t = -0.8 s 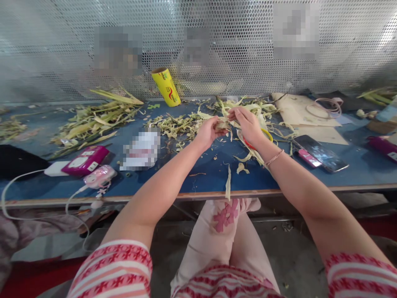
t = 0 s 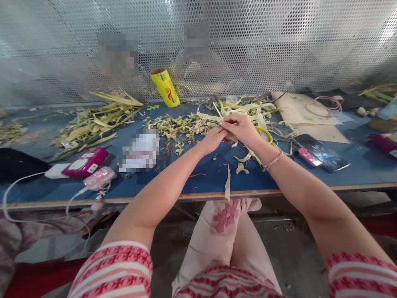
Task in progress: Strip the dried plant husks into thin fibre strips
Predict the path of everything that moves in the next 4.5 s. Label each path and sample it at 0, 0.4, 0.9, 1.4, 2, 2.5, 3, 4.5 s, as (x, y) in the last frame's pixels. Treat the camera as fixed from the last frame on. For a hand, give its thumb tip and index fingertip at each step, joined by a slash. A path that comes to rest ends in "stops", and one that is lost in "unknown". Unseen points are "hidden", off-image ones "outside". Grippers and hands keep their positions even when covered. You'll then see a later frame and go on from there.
left hand: (229, 131)/(235, 136) (232, 130)/(236, 133) (222, 117)/(228, 123) (228, 122)/(231, 132) (231, 126)/(229, 134) (228, 122)/(227, 127) stops
right hand: (221, 123)/(221, 126) (219, 124)/(219, 124) (245, 98)/(224, 112) (229, 109)/(227, 124) (235, 99)/(233, 103) (232, 115)/(222, 115) (236, 100)/(231, 108) (226, 117)/(239, 122)

